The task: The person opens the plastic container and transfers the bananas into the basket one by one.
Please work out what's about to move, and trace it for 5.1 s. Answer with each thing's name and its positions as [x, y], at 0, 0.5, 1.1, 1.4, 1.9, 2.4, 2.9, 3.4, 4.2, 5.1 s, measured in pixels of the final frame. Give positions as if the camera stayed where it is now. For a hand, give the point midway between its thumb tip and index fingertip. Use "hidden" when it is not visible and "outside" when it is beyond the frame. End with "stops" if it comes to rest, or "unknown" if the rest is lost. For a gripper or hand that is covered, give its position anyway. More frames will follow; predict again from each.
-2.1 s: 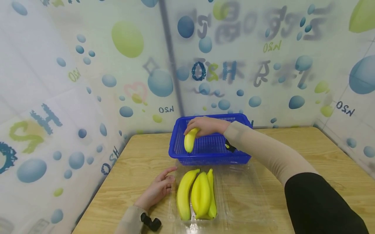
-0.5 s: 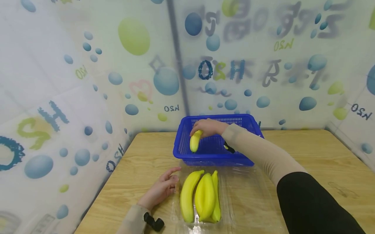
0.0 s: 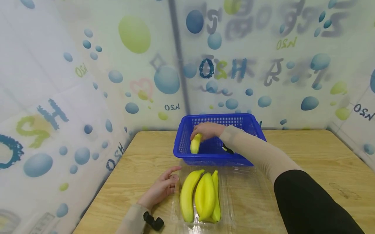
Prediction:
right hand: [193, 140] [193, 145] [193, 147] [194, 147] [200, 144] [202, 149] [200, 151] [199, 150] [197, 140] [196, 173]

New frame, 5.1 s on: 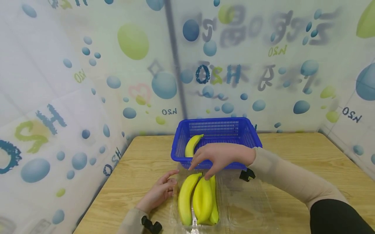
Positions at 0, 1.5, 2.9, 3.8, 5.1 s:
yellow banana: [206, 198] [206, 202] [205, 202] [203, 196] [201, 180]
right hand: [194, 175] [202, 210] [202, 209] [199, 203] [197, 184]

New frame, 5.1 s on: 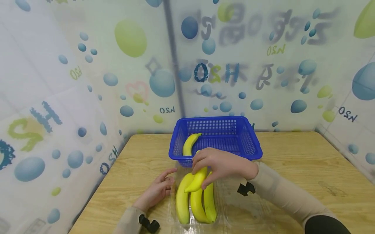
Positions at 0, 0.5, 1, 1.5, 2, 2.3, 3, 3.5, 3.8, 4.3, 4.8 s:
yellow banana: [199, 179] [201, 171] [204, 163] [210, 155] [217, 150] [220, 147] [227, 148] [228, 150] [228, 151] [228, 154] [231, 160]
right hand: [195, 183] [197, 175] [201, 166] [205, 158] [212, 153] [215, 150] [221, 150] [222, 152] [223, 153] [225, 155] [226, 157]

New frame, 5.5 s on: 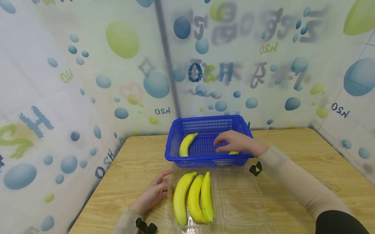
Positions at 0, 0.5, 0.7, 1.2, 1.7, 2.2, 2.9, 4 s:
right hand: [212, 150] [199, 164] [196, 173] [192, 198] [191, 197] stops

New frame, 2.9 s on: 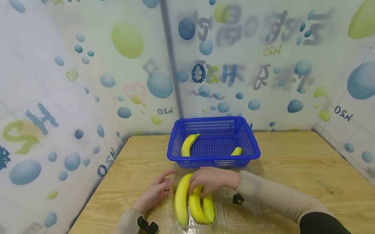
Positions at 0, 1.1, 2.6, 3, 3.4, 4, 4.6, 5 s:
yellow banana: [195, 200] [194, 201] [193, 200] [192, 199] [191, 197] [191, 193] [192, 188] [191, 184]
right hand: [192, 196] [190, 198] [189, 196] [189, 194] [188, 192] [189, 186] [189, 181] [189, 177]

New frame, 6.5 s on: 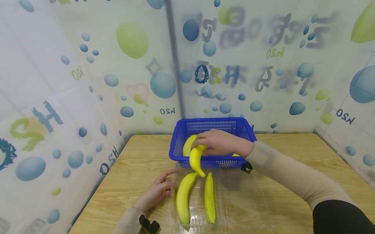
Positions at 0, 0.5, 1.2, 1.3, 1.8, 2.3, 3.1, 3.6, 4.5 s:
yellow banana: [195, 158] [195, 150] [196, 143] [196, 143] [196, 141] [195, 138] [196, 134] [197, 136] [200, 141]
right hand: [195, 153] [195, 145] [197, 138] [197, 137] [197, 136] [196, 134] [197, 131] [198, 134] [203, 139]

